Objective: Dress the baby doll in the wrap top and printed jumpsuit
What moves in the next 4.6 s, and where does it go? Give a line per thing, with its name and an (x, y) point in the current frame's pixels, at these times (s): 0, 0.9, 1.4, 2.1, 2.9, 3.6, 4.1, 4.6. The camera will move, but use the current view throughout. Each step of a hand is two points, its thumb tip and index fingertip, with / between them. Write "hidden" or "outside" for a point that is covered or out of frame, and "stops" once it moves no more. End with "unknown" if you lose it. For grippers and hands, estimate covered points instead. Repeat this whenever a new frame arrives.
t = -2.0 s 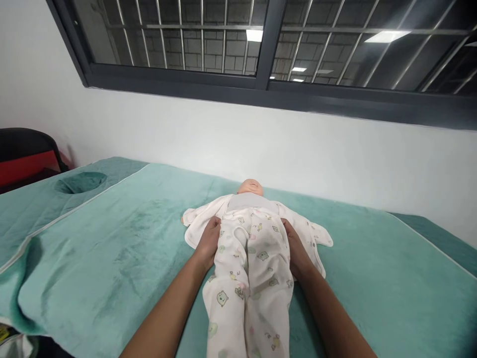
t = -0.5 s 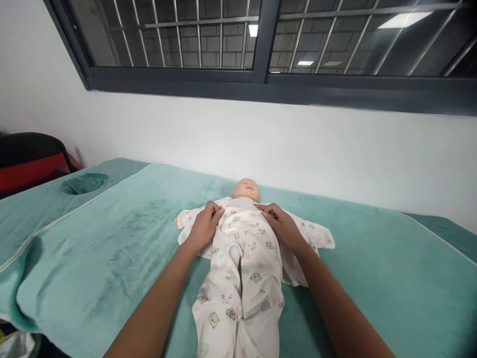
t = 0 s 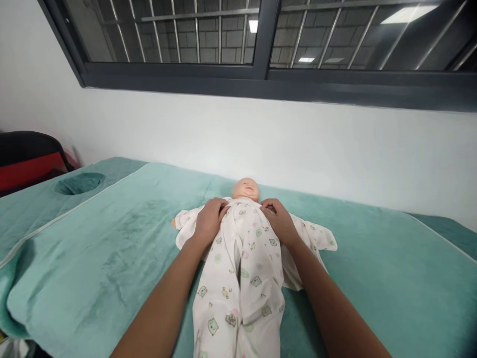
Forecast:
white printed baby pants: (241, 273) (240, 274) (241, 277) (243, 278) (242, 280) (250, 270) (255, 265) (256, 272)
left hand: (228, 207)/(228, 209) (233, 199)/(229, 201) (220, 213)/(222, 213) (222, 231)/(226, 229) (218, 223)/(216, 226) (222, 228)/(218, 227) (226, 225)/(223, 217) (228, 228)/(229, 219)
right hand: (262, 206)/(263, 209) (267, 208)/(272, 212) (271, 212)/(266, 206) (274, 231)/(267, 230) (266, 239)/(259, 229) (261, 235)/(259, 222) (268, 227)/(266, 216) (267, 225)/(266, 219)

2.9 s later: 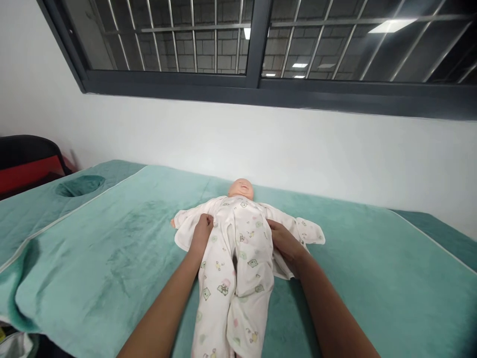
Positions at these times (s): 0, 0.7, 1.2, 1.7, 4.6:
baby doll: (240, 210) (244, 205) (245, 201) (240, 206) (238, 214)
white printed baby pants: (237, 271) (245, 262) (250, 257) (250, 263) (240, 287)
left hand: (215, 220)/(213, 222) (219, 225)/(215, 223) (223, 222)/(220, 214) (224, 224)/(226, 216) unknown
right hand: (259, 233)/(253, 225) (255, 229)/(253, 219) (261, 223)/(259, 213) (260, 221)/(260, 216) (226, 201)/(236, 200)

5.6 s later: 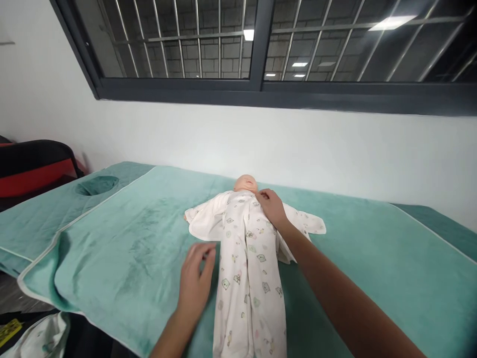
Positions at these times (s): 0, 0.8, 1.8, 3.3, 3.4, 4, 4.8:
white printed baby pants: (248, 268) (250, 258) (256, 252) (249, 271) stops
white printed wrap top: (213, 214) (213, 214) (213, 214) (267, 219) (269, 218) (248, 226) (247, 229)
left hand: (214, 266)/(218, 260) (233, 192)/(231, 193) (233, 250)/(237, 237) (209, 226)/(207, 227) (216, 210)/(215, 215) (229, 210)/(231, 207) (240, 204)/(248, 195)
right hand: (255, 192)/(255, 195) (268, 199)/(265, 203) unknown

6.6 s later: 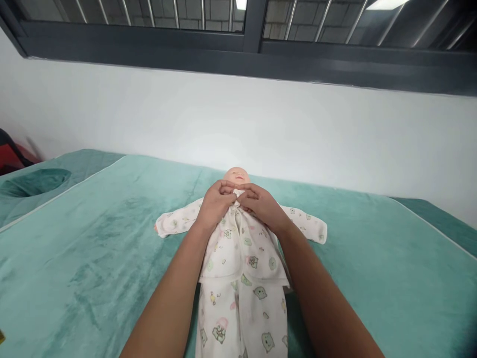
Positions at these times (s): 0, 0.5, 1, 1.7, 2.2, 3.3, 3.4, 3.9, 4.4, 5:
left hand: (237, 199)/(236, 188) (232, 194)/(236, 191) (235, 193)/(237, 196) (234, 194)/(238, 191) (234, 196)/(240, 192) (223, 201)/(232, 202) (229, 206)/(234, 207) (238, 204)/(237, 202) (240, 202)/(241, 200) (240, 204)/(237, 199)
right hand: (240, 201)/(236, 190) (244, 195)/(243, 198) (247, 197)/(244, 200) (241, 201)/(242, 196) (242, 200)/(240, 196) (243, 206)/(246, 212) (237, 217)/(245, 221) (244, 204)/(243, 209) (247, 202)/(245, 202) (241, 207)/(241, 204)

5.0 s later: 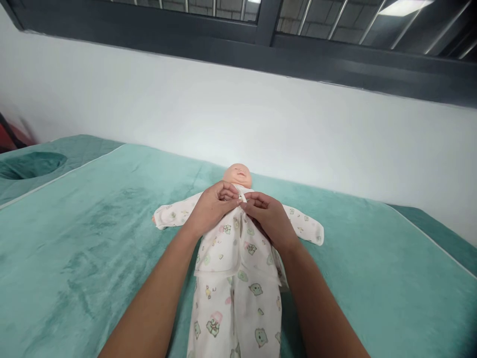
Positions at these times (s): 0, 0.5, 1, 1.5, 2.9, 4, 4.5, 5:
left hand: (243, 200)/(240, 195) (241, 205)/(238, 195) (239, 206)/(231, 200) (236, 206)/(235, 209) (244, 223)/(242, 225) (247, 224)/(239, 224) (245, 226)/(236, 224) (243, 221)/(240, 215)
right hand: (243, 203)/(243, 201) (236, 210)/(239, 201) (242, 201)/(242, 200) (243, 213)/(255, 227) (246, 219)/(248, 234) (249, 219)/(248, 235) (238, 230)/(242, 228) (244, 222)/(244, 222)

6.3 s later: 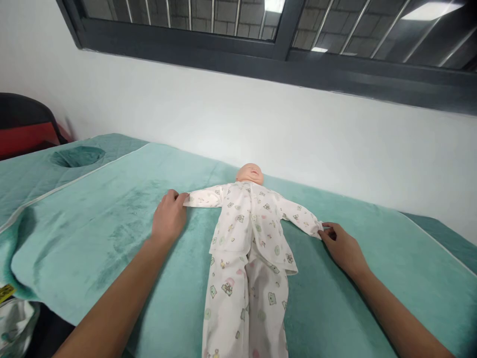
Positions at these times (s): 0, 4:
white printed wrap top: (251, 222) (253, 208)
right hand: (321, 231)/(322, 227) (291, 254)/(291, 259)

